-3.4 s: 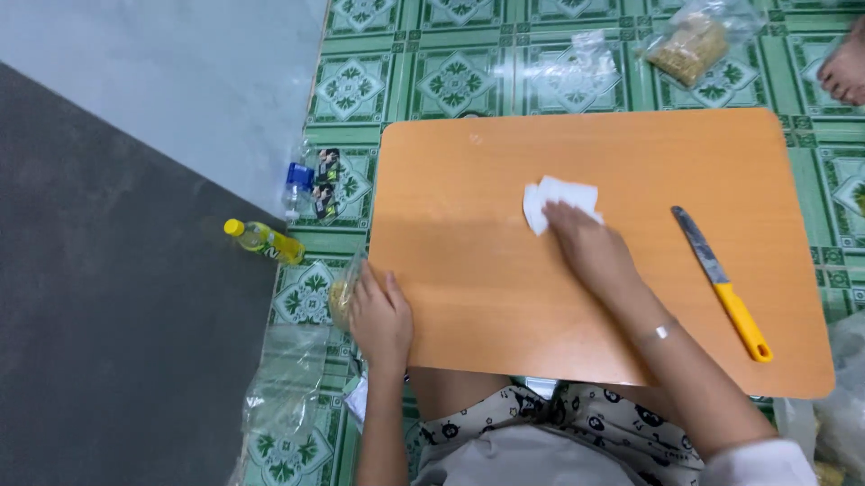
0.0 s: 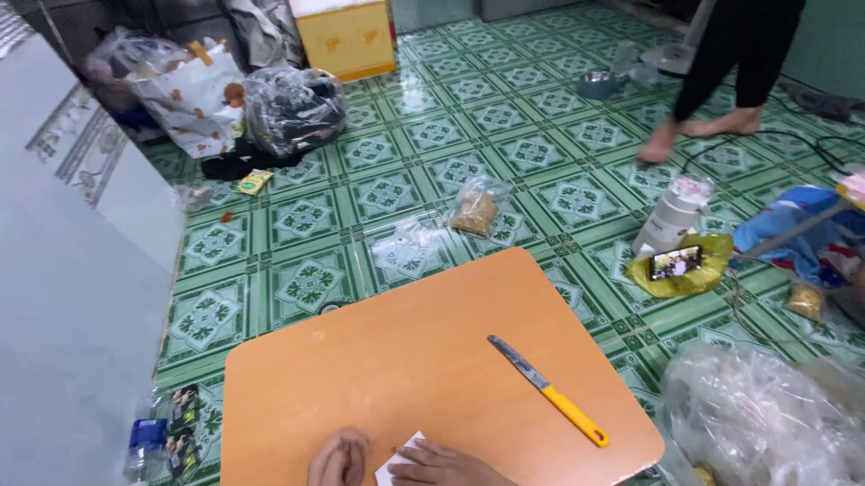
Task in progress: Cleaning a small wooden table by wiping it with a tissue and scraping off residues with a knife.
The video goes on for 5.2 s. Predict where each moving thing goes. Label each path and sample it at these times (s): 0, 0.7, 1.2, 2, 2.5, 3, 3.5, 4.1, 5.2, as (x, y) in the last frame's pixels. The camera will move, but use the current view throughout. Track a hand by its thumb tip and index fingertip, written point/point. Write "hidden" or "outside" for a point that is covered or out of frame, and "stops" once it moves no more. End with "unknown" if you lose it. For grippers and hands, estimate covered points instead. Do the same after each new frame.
folded white tissue: (403, 463) (392, 458) (362, 354) (396, 407) (371, 472) (348, 341) (306, 359) (329, 431) (399, 326)
left hand: (345, 449)/(366, 451) (299, 336)/(279, 304) (229, 405)/(174, 394) (233, 416)/(179, 412) (227, 423)/(182, 406) (185, 440)/(144, 433) (147, 472)/(116, 470) (153, 462)/(154, 452) (151, 456)/(178, 469)
right hand: outside/(397, 479) outside/(382, 468) (362, 365)/(353, 341) (390, 441)/(383, 397) outside/(356, 464) (339, 370)/(341, 336) (298, 391)/(295, 354) (335, 471)/(318, 458) (385, 356)/(387, 324)

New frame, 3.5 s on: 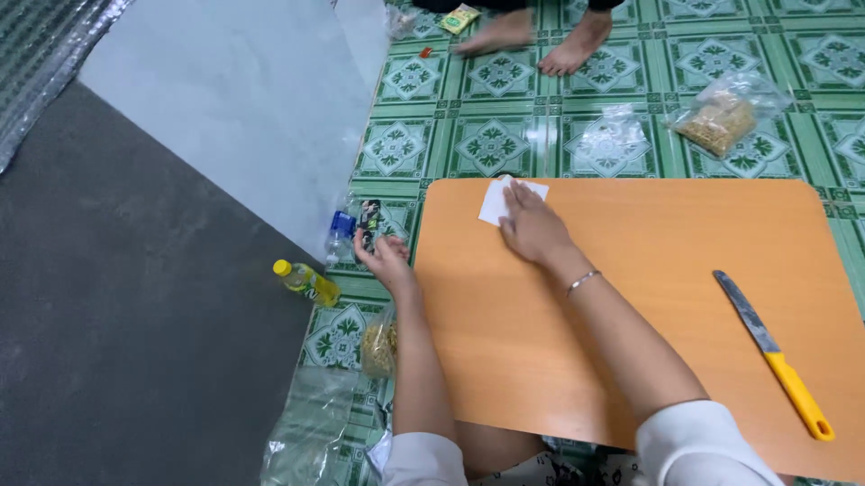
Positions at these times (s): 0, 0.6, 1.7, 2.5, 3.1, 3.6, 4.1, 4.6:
folded white tissue: (511, 201) (533, 265) (610, 201) (601, 241) (623, 267) (593, 333) (599, 320) (599, 320)
white and pink tissue pack: hidden hidden hidden hidden hidden hidden (610, 449) (693, 480)
left hand: (381, 240)/(360, 230) (378, 236)/(376, 230) (379, 231)/(395, 248) (382, 237)/(390, 246) (395, 249)/(388, 238) (440, 233)/(434, 208) (604, 371)/(609, 330) outside/(666, 424)
right hand: (505, 223)/(507, 191) (541, 295)/(529, 279) (595, 222)/(602, 194) (565, 261)/(591, 229) (601, 299)/(615, 251) (600, 359)/(605, 311) (678, 399)/(652, 346) outside/(762, 458)

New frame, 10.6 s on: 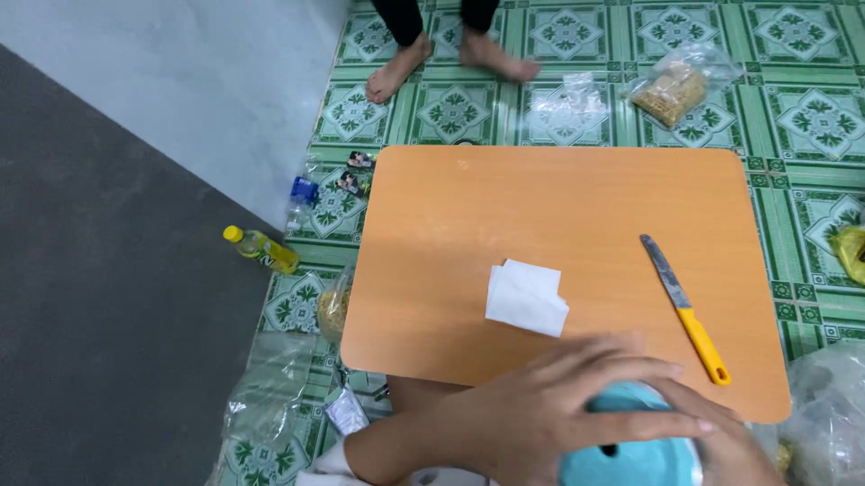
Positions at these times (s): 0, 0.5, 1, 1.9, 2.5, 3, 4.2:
turquoise tumbler: hidden (580, 437) (572, 406) (500, 381) (550, 366) (522, 338) (519, 460)
round turquoise tumbler lid: (626, 440) (536, 444) (506, 422) (405, 391) (438, 393) (374, 298) (375, 331)
left hand: (608, 470)/(677, 421) outside/(585, 413) (508, 479)/(523, 342) (440, 421)/(435, 339) (455, 436)/(481, 337) (419, 323)/(382, 252) (489, 474)/(490, 395)

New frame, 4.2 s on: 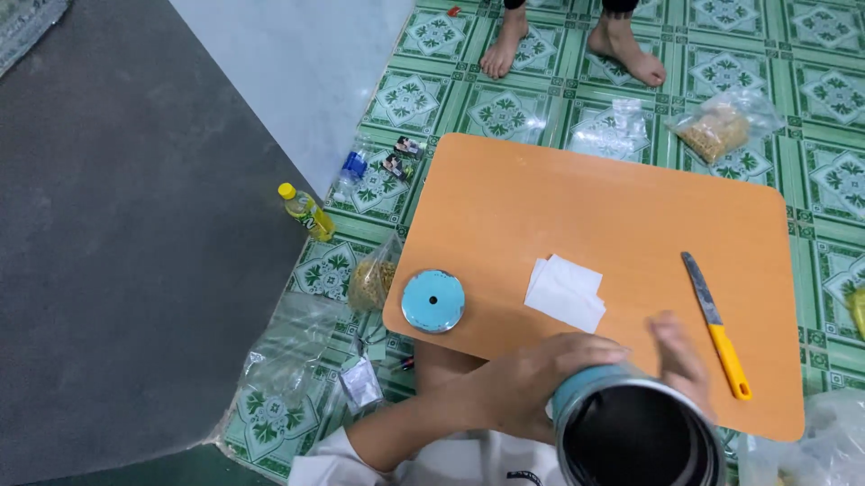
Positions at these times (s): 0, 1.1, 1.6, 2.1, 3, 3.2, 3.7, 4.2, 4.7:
turquoise tumbler: (629, 425) (505, 305) (508, 279) (502, 239) (511, 189) (510, 182) (518, 169) (512, 164) (504, 160)
thin black straw: hidden (575, 366) (564, 336) (591, 278) (582, 230) (584, 227) (601, 214) stops
left hand: (583, 440)/(612, 358) (497, 294)/(503, 288) (503, 271)/(517, 262) (487, 235)/(521, 225) (496, 178)/(530, 181) (494, 170)/(531, 174) (510, 169)/(534, 156) (505, 162)/(533, 154) (500, 160)/(529, 152)
right hand: (679, 405)/(663, 368) (617, 426)/(608, 396) (573, 357)/(575, 343) (613, 315)/(612, 299) (622, 246)/(618, 240) (628, 243)/(626, 237) (639, 227)/(639, 219) stops

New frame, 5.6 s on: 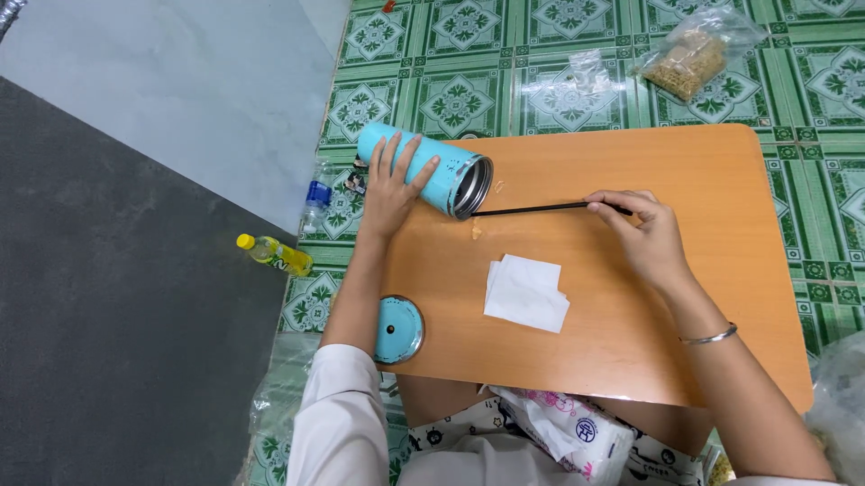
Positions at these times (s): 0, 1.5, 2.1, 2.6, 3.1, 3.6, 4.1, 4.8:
white and pink tissue pack: (568, 431) (568, 431) (568, 431) (568, 431) (568, 431) (518, 398) (540, 411) (541, 420)
turquoise tumbler: (424, 170) outside (844, 312) (845, 301) hidden hidden hidden (761, 317)
round turquoise tumbler lid: (395, 329) (395, 329) (400, 317) (405, 318) (411, 435) (441, 421) (428, 419) (443, 443)
left hand: (423, 170)/(442, 157) (420, 314)/(383, 259) (412, 348)/(373, 294) (426, 340)/(385, 290) (410, 474)/(424, 401) (446, 457)/(451, 392) (466, 443)/(451, 362) (471, 413)/(491, 389)
right hand: (593, 208)/(591, 201) outside (829, 306)/outside (835, 283)/outside unknown

